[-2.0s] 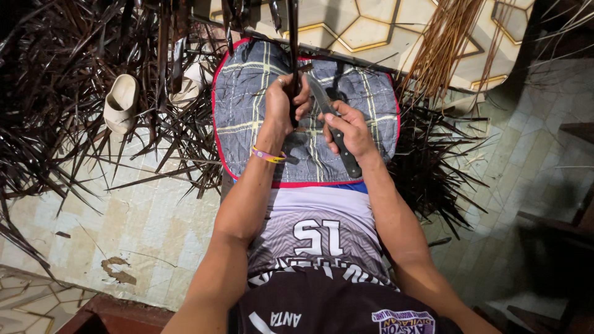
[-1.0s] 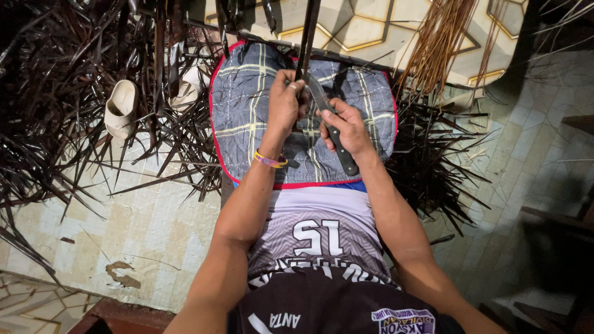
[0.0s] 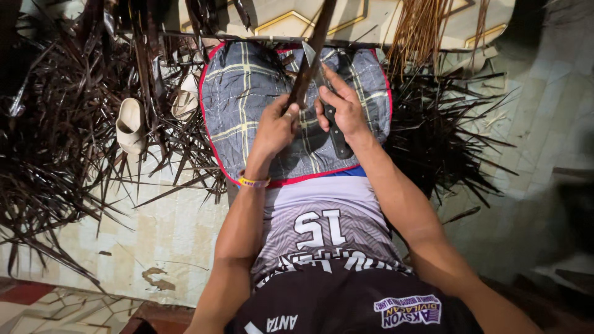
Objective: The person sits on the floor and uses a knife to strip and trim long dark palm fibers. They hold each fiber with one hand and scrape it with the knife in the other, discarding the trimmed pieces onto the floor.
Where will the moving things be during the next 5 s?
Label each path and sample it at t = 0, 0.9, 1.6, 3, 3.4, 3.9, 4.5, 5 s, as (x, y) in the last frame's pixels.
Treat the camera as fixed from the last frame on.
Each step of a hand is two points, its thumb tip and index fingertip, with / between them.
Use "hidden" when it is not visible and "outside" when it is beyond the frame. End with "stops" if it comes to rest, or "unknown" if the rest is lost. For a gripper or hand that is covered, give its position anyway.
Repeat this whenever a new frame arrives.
black-handled knife: (326, 98) (328, 96) (332, 91) (341, 98) (324, 108) (333, 104) (329, 117) (318, 118)
long dark palm strip: (318, 39) (302, 72) (289, 79) (133, 88) (225, 79) (227, 100) (212, 106) (198, 110)
left hand: (295, 105)/(303, 110) (207, 145)/(202, 126) (262, 101)/(263, 106) (96, 115)/(106, 85) (174, 109)/(181, 85) (186, 111)/(181, 106) (175, 112)/(174, 110) (168, 116)/(164, 116)
right hand: (322, 87)/(320, 64) (324, 85)/(329, 58) (333, 82)/(334, 59) (334, 82)/(327, 64) (317, 102)/(311, 84) (325, 85)/(321, 85) (315, 95)/(310, 83) (308, 108)/(301, 98)

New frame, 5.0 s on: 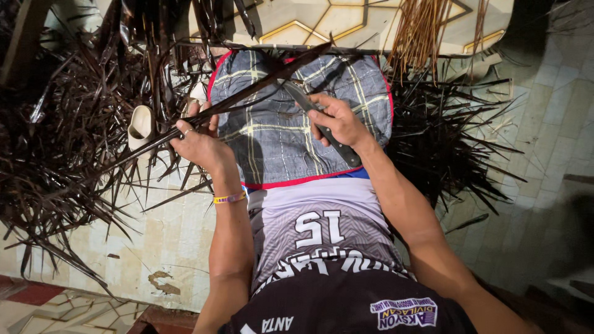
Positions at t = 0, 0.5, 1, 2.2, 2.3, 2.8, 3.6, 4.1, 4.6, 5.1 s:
black-handled knife: (320, 122) (329, 121) (341, 122) (336, 106) (338, 106) (312, 120) (313, 126) (313, 123) (323, 113) (312, 128)
long dark palm strip: (206, 115) (207, 127) (194, 127) (239, 122) (233, 131) (226, 146) (229, 159) (224, 154) (228, 156) (219, 160)
left hand: (177, 120)/(174, 120) (184, 127)/(187, 122) (174, 122)/(177, 120) (268, 115)/(252, 94) (290, 110)/(290, 93) (260, 91)/(264, 96) (263, 99)/(266, 101) (271, 105)/(271, 104) (277, 114)/(277, 117) (272, 122)/(275, 119)
right hand: (310, 113)/(303, 103) (317, 103)/(317, 98) (317, 99)/(319, 110) (320, 93)/(328, 108) (322, 95)/(328, 109) (307, 104)/(298, 116) (303, 113)/(299, 124) (305, 110)/(300, 121) (319, 97)/(313, 108) (295, 131)/(303, 144)

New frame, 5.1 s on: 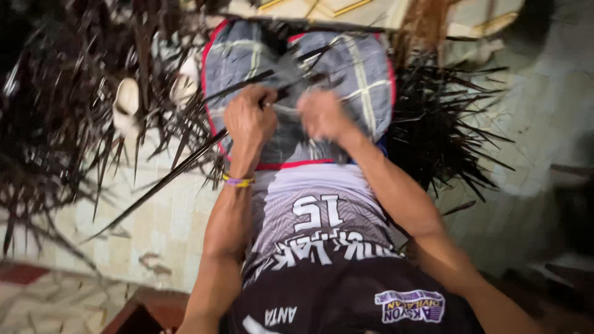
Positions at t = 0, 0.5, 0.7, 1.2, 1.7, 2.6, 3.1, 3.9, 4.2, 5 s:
black-handled knife: (314, 109) (329, 100) (326, 99) (329, 98) (325, 106) (319, 115) (315, 117) (319, 111) stops
long dark palm strip: (215, 141) (195, 136) (165, 121) (286, 30) (294, 26) (282, 33) (317, 44) (310, 48) (317, 51) (352, 54)
left hand: (271, 102)/(275, 98) (251, 99)/(251, 99) (257, 97)/(252, 100) (281, 52)/(249, 35) (292, 72)/(295, 71) (277, 77)/(279, 73) (291, 95)/(294, 95) (283, 109)/(284, 108) (281, 114)/(283, 112) (214, 107)/(215, 118)
right hand: (296, 112)/(303, 126) (318, 72)/(320, 90) (314, 83)/(315, 98) (316, 91)/(316, 91) (313, 88)/(309, 99) (305, 101)/(304, 119) (303, 101)/(304, 119) (308, 99)/(311, 117) (304, 95)/(300, 102) (311, 92)/(297, 92)

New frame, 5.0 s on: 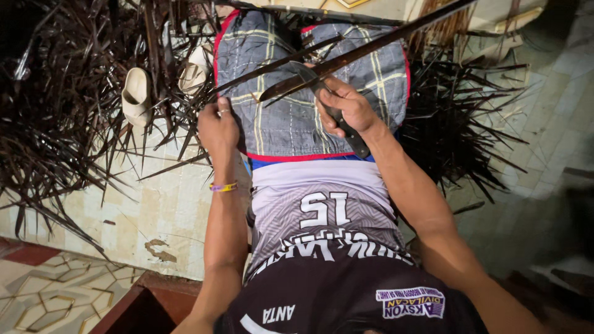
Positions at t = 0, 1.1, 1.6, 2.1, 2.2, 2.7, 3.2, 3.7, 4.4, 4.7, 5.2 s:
black-handled knife: (330, 107) (326, 111) (328, 107) (325, 103) (324, 105) (335, 97) (332, 97) (326, 101) (331, 92) (330, 95) (341, 90)
long dark palm strip: (367, 49) (353, 40) (341, 40) (333, 53) (336, 50) (324, 62) (302, 81) (303, 78) (292, 83) (295, 86) (291, 94)
left hand: (222, 99)/(223, 110) (295, 85)/(290, 92) (282, 101)/(286, 111) (257, 98)/(250, 75) (288, 89)/(275, 65) (285, 94)/(281, 108) (258, 117)/(258, 129) (305, 82)/(305, 88) (285, 96)/(278, 79) (301, 85)/(301, 96) (275, 109)/(274, 124)
right hand: (322, 87)/(307, 87) (310, 94)/(301, 91) (321, 89)/(314, 96) (315, 88)/(308, 75) (311, 88)/(304, 75) (326, 86)/(332, 93) (324, 83)/(314, 56) (317, 83)/(312, 72) (325, 77)/(330, 87) (324, 79)/(326, 87) (337, 73)/(337, 74)

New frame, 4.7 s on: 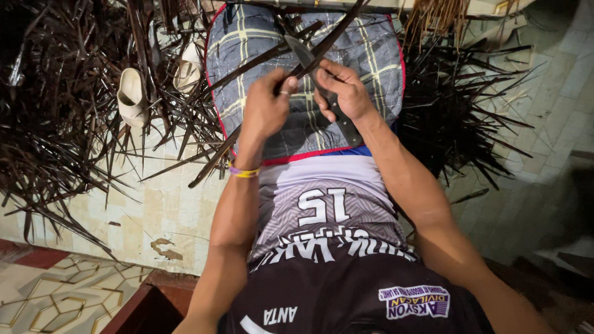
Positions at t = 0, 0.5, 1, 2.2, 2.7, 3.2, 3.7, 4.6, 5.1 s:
black-handled knife: (324, 89) (335, 84) (341, 78) (334, 83) (336, 82) (344, 81) (363, 71) (370, 77) (349, 78)
long dark palm strip: (288, 82) (283, 91) (265, 93) (280, 73) (242, 55) (291, 82) (302, 55) (350, 40) (346, 42)
left hand: (294, 80)/(294, 92) (268, 107)/(268, 122) (243, 113)/(243, 130) (285, 74)/(282, 81) (241, 53)/(247, 42) (315, 80)/(312, 72) (261, 100)/(256, 105) (232, 45)/(234, 37) (147, 95)/(133, 70)
right hand: (317, 73)/(320, 81) (330, 66)/(330, 67) (338, 57)/(330, 56) (313, 77)/(303, 68) (317, 73)/(308, 64) (329, 73)/(320, 66) (356, 44)/(353, 44) (380, 57)/(371, 25) (341, 66)/(324, 52)

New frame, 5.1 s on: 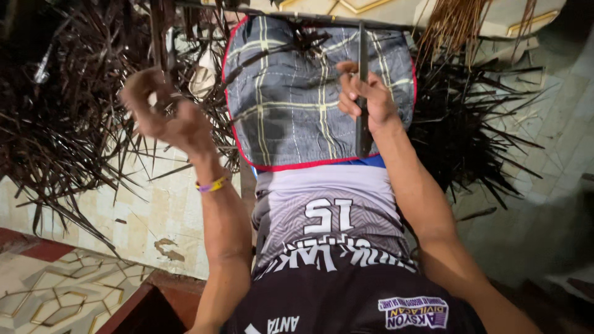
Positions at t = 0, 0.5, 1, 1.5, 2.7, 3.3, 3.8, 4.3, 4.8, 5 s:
black-handled knife: (362, 90) (357, 95) (356, 88) (324, 108) (339, 120) (331, 114) (331, 113) (340, 97) (331, 97) (329, 104)
long dark palm strip: (360, 55) (356, 56) (303, 51) (295, 45) (326, 63) (346, 52) (340, 45) (346, 54) (333, 59) (340, 64)
left hand: (168, 96)/(158, 73) (318, 96)/(316, 96) (291, 93)/(293, 100) (290, 75)/(288, 83) (312, 97)/(315, 104) (300, 96)/(311, 103) (299, 108)/(306, 94) (277, 120)/(289, 109) (278, 115)/(289, 93) (290, 104)/(298, 105)
right hand: (354, 78)/(338, 64) (334, 81)/(343, 99) (357, 72)/(332, 76) (320, 104)/(314, 115) (331, 105)/(342, 129) (323, 105)/(328, 125) (321, 103)/(310, 84) (335, 90)/(330, 60) (322, 92)/(321, 58) (321, 94)/(316, 96)

